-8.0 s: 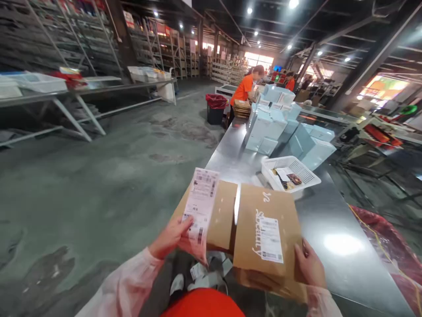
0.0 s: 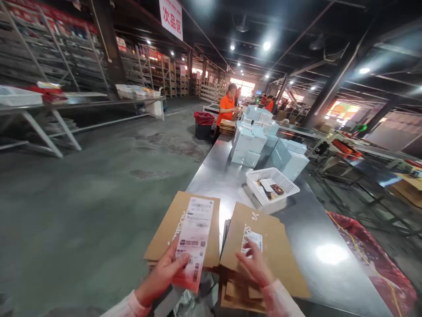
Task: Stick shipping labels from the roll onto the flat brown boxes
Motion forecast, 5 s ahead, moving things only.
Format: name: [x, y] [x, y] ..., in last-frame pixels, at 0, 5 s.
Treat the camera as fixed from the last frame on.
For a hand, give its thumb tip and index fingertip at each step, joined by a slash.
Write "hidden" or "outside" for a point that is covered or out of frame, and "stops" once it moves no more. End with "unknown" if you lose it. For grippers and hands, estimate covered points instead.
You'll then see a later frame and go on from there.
strip of shipping labels: [194, 241] [146, 255]
left hand: [188, 253]/[192, 237] [137, 265]/[147, 270]
right hand: [237, 251]/[242, 240] [161, 262]/[161, 239]

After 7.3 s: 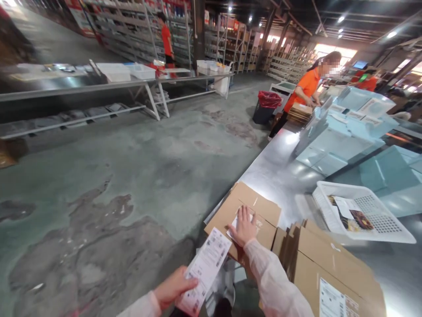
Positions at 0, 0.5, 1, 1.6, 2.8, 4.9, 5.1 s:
strip of shipping labels: [204, 270] [229, 219] [245, 259] [240, 269] hidden [229, 261] [220, 259]
flat brown box: [245, 225] [251, 232] [288, 259] [342, 298] [342, 298] hidden hidden
left hand: [199, 281]/[205, 285] [233, 216]/[231, 215] [250, 265]/[248, 251] [243, 256]/[236, 259] unknown
right hand: [229, 226]/[237, 211] [259, 259]/[268, 255] unknown

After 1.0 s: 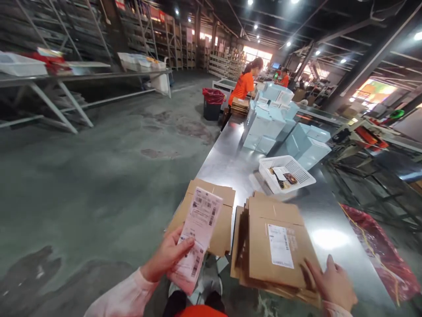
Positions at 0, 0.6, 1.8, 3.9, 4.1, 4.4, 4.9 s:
strip of shipping labels: [196, 236] [197, 247] hidden [194, 248] [184, 251] [167, 256] [184, 211]
flat brown box: [240, 221] [276, 230] [276, 230] hidden hidden hidden hidden
flat brown box: hidden hidden hidden [204, 214] [204, 214] [202, 214] [215, 210]
left hand: [197, 238]/[201, 229] [196, 235]/[194, 241] unknown

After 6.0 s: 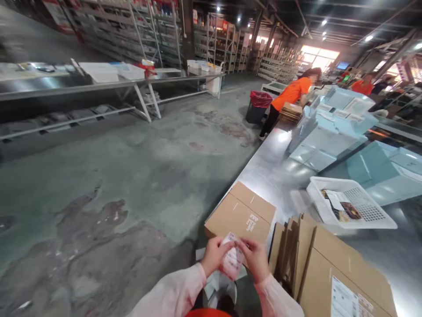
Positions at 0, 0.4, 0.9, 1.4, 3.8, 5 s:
strip of shipping labels: [231, 255] [208, 271] [225, 214] [236, 221] [235, 233] [211, 271]
flat brown box: [241, 220] [241, 220] [245, 222] [334, 281] hidden hidden
flat brown box: hidden hidden hidden [257, 233] [367, 311] [311, 254]
left hand: [235, 242]/[226, 249] [198, 286]/[198, 283] [226, 211]/[225, 216] [235, 226]/[234, 222] [235, 238]/[235, 233] [204, 293]/[208, 290]
right hand: [237, 238]/[235, 239] [241, 206]/[251, 202] [254, 245]/[260, 242] outside outside [239, 207]/[248, 204]

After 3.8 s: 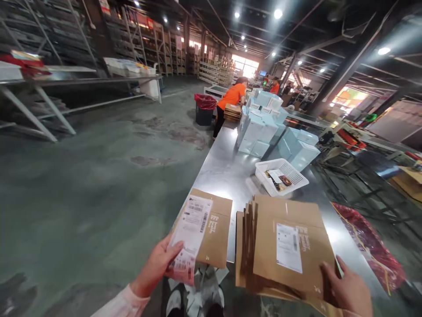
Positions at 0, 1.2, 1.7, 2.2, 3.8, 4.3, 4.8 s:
strip of shipping labels: [189, 236] [178, 286] [173, 227] [176, 220] [163, 270] [178, 222] [198, 236]
flat brown box: [291, 244] [230, 226] [230, 226] [230, 226] hidden hidden hidden
flat brown box: [208, 227] [208, 227] [206, 223] [263, 219] [279, 222] [279, 222] hidden
flat brown box: hidden hidden hidden [204, 223] [204, 223] [205, 225] [299, 260]
left hand: [186, 241]/[190, 236] [170, 313]/[177, 307] [179, 222]/[180, 221] [175, 228]/[180, 225] [160, 279]/[168, 278] [183, 217]/[184, 222] [191, 250]/[198, 239]
right hand: [316, 254]/[325, 251] [198, 208]/[207, 202] [215, 237]/[223, 232] [290, 240]/[292, 235] [178, 260]/[177, 239] [219, 242]/[224, 234] [284, 264]/[287, 252]

